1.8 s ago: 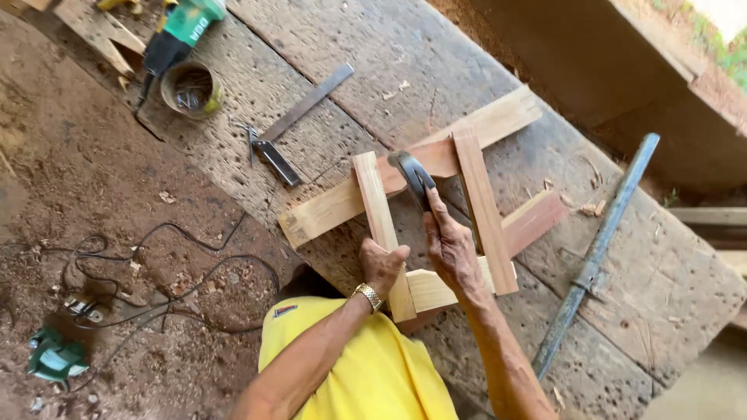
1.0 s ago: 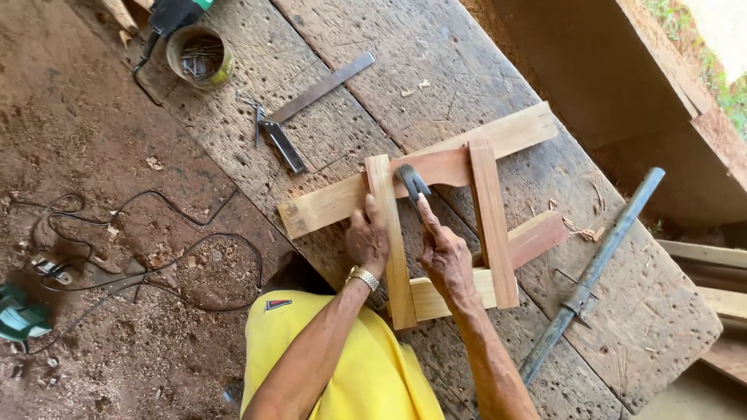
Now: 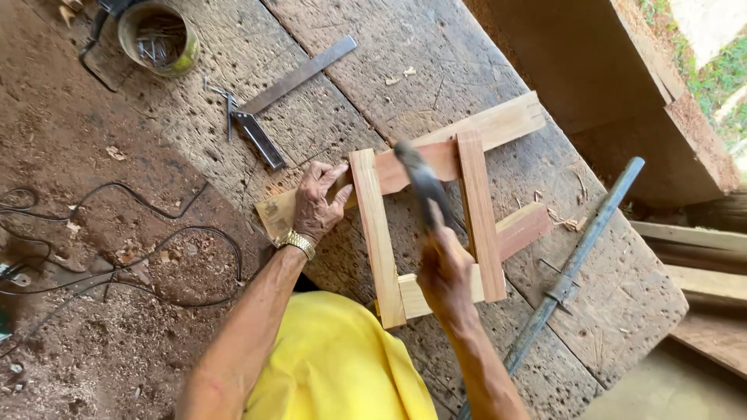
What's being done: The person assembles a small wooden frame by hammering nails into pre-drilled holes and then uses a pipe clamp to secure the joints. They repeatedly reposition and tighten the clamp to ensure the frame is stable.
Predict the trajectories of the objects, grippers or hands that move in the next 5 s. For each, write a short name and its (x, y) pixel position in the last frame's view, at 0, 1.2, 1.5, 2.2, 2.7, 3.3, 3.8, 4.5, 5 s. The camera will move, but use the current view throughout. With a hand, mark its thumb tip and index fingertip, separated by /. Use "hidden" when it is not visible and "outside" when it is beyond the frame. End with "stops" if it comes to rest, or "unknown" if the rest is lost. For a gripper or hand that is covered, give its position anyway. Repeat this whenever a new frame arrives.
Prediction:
claw hammer: (430, 204) (497, 273) (495, 357) (456, 363) (430, 341) (451, 371) outside stops
small wooden frame: (427, 226) (427, 226) (437, 232) (492, 243) (513, 240) (449, 260) (445, 273) (413, 281) (427, 294)
left hand: (351, 184)/(347, 166) (334, 204)/(314, 213) (423, 275)/(414, 250) (518, 291)/(493, 267) (543, 267)/(519, 236) (434, 388)/(435, 356) (401, 389)/(423, 349) (354, 337)/(377, 327) (345, 308)/(393, 307)
right hand: (423, 241)/(414, 216) (484, 288)/(497, 274) (483, 362)/(509, 353) (446, 365)/(470, 357) (421, 355)/(440, 347) (546, 373)/(658, 398) (514, 375)/(554, 392) (539, 355)/(555, 329) (514, 357)/(525, 348)

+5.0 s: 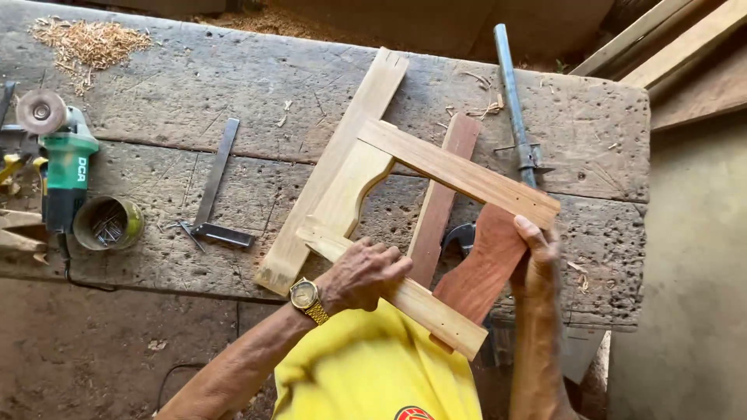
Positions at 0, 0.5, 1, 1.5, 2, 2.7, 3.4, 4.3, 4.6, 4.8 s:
small wooden frame: (426, 233) (387, 208) (392, 193) (389, 201) (404, 188) (375, 141) (356, 296) (266, 223) (254, 209) (339, 158)
left hand: (370, 289)/(402, 261) (377, 260)/(397, 229) (321, 214)/(291, 184) (311, 216)/(299, 198) (330, 189)/(309, 165) (350, 126)/(314, 132) (276, 234)/(285, 211) (320, 181)/(315, 186) (306, 194)/(311, 197) (312, 197)/(287, 189)
right hand: (518, 223)/(529, 210) (480, 232)/(476, 204) (513, 192)/(490, 184) (487, 234)/(491, 207) (492, 207)/(503, 186) (451, 195)/(503, 124) (394, 262)/(400, 233) (400, 266)/(415, 256) (393, 262)/(411, 251) (398, 253)/(417, 246)

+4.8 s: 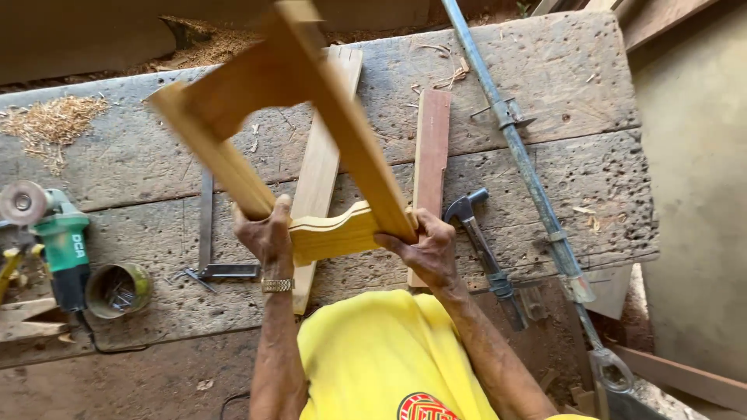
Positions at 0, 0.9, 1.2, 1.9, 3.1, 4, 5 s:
claw hammer: (481, 245) (488, 233) (470, 263) (454, 247) (492, 236) (445, 276) (445, 276)
small wooden frame: (298, 152) (388, 162) (386, 158) (404, 157) (387, 166) (381, 172) (309, 237)
left hand: (288, 196)/(261, 195) (349, 174)/(326, 172) (406, 193)/(391, 199) (398, 199)/(390, 212) (384, 194)/(371, 182) (349, 206)/(315, 186) (243, 190)/(267, 179)
right hand: (376, 235)/(396, 223) (486, 252)/(497, 257) (462, 280)/(470, 286) (479, 273)/(466, 308) (511, 247)/(521, 258) (407, 201)/(442, 195) (354, 303)/(350, 239)

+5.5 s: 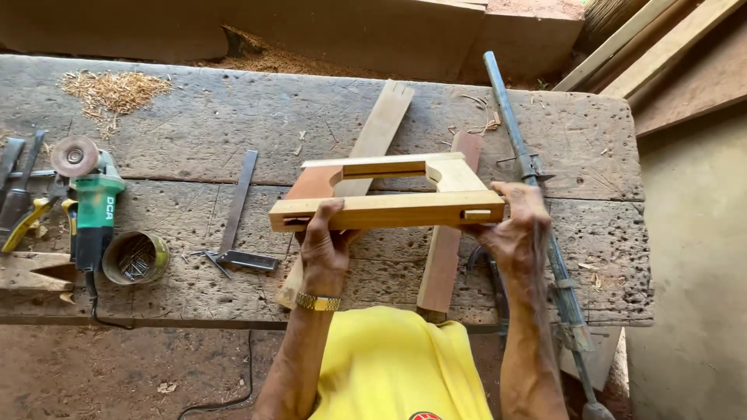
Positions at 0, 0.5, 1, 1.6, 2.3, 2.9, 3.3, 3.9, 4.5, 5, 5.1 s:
claw hammer: (496, 282) (496, 282) (496, 282) (496, 282) (496, 282) (496, 282) (496, 282) (496, 282) (496, 282) (498, 302) (499, 315)
small wooden frame: (388, 192) (398, 192) (399, 192) (392, 223) (362, 257) (356, 269) (356, 277) (383, 228) (404, 194) stops
left hand: (338, 200)/(321, 196) (348, 185)/(330, 193) (349, 188)/(330, 192) (339, 233)/(332, 240) (350, 304)/(345, 317) (358, 307)/(346, 311) (363, 308)/(352, 315) (386, 276)/(380, 294) (413, 273)/(394, 277) (210, 278)/(198, 275) (218, 277)/(212, 284)
right hand: (462, 219)/(494, 182) (460, 224)/(489, 193) (465, 218)/(490, 192) (446, 266)/(476, 242) (400, 361)/(407, 336) (407, 359)/(412, 345) (411, 363)/(415, 342) (421, 301)/(426, 296) (427, 258)/(442, 259) (505, 329)/(525, 345) (512, 341)/(528, 360)

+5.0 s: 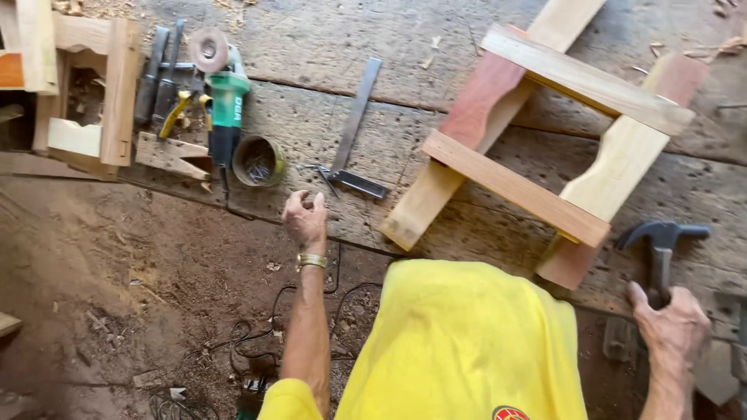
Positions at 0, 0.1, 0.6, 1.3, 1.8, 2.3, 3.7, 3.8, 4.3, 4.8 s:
claw hammer: (661, 274) (660, 290) (615, 308) (643, 325) (672, 282) (685, 269) outside (723, 290) (689, 273) (678, 267)
metal nail punch: (328, 183) (328, 183) (291, 205) (614, 192) (633, 189) (631, 187) (623, 179) (621, 157) (636, 187) (639, 194)
left hand: (317, 195)/(307, 192) (324, 195)/(319, 201) (286, 221)/(283, 217) (588, 191)/(589, 187) (598, 191)/(594, 187) (593, 193)/(592, 190) (588, 182)/(594, 176) (586, 161)/(581, 159) (594, 191)/(597, 187) (596, 195)/(602, 189)
right hand: (636, 289)/(660, 310) (643, 303)/(659, 327) (586, 314)/(597, 323) (602, 333)/(609, 329) (634, 303)/(665, 274) (654, 303)/(672, 267) (688, 333)/outside (671, 328)/(726, 293) (666, 307)/(692, 270) (660, 306)/(679, 267)

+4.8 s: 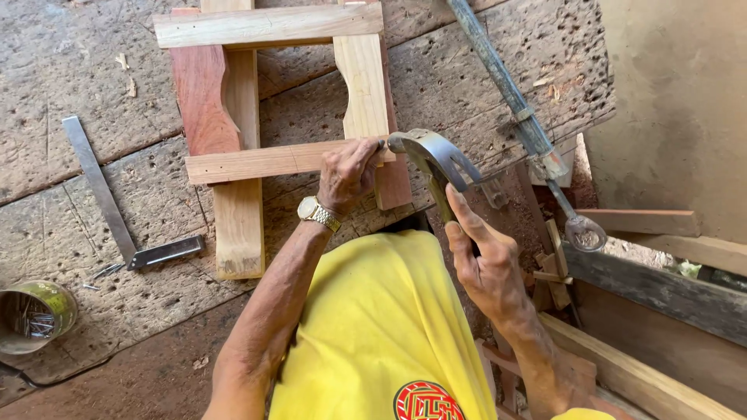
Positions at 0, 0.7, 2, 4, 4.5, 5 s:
claw hammer: (441, 190) (471, 180) (448, 212) (448, 212) hidden hidden
small wooden frame: (280, 93) (280, 93) (271, 133) outside outside outside
metal nail punch: (381, 145) (376, 202) (144, 296) (144, 296) (144, 296) hidden
left hand: (380, 150)/(383, 142) (373, 204)/(380, 199) (230, 250)/(199, 222) outside outside unknown
right hand: (454, 226)/(445, 187) (464, 206)/(477, 174) (359, 199)/(360, 155) unknown

